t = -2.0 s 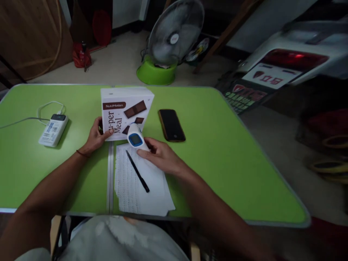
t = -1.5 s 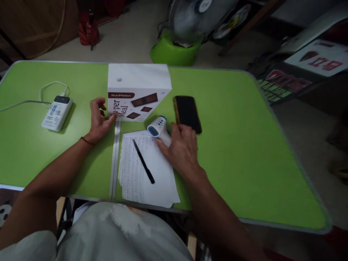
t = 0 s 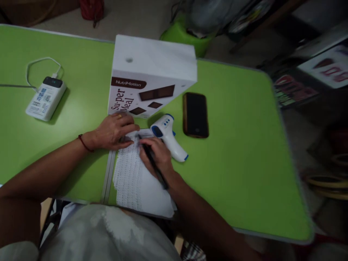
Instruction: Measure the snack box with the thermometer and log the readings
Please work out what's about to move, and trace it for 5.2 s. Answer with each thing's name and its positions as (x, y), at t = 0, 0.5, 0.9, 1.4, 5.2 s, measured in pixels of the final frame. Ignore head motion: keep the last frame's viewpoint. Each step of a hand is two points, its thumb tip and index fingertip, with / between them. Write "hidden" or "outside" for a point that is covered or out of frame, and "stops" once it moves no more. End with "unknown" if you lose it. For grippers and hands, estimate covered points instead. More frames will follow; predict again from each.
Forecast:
black pen: (153, 163) (126, 160) stops
left hand: (133, 143)/(135, 130) (125, 136)/(133, 131) stops
right hand: (141, 148)/(135, 144) (185, 118)/(204, 111) (178, 115)/(197, 116) (179, 115)/(197, 114) unknown

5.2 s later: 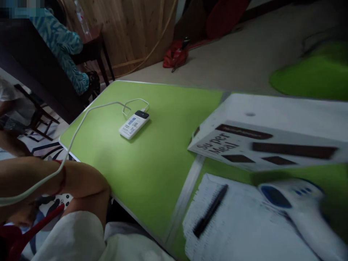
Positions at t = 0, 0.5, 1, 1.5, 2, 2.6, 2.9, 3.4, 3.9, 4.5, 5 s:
black pen: (211, 210) (211, 210) (215, 200) outside outside (328, 248) (326, 249) (329, 251) (333, 253) (337, 254) (347, 260)

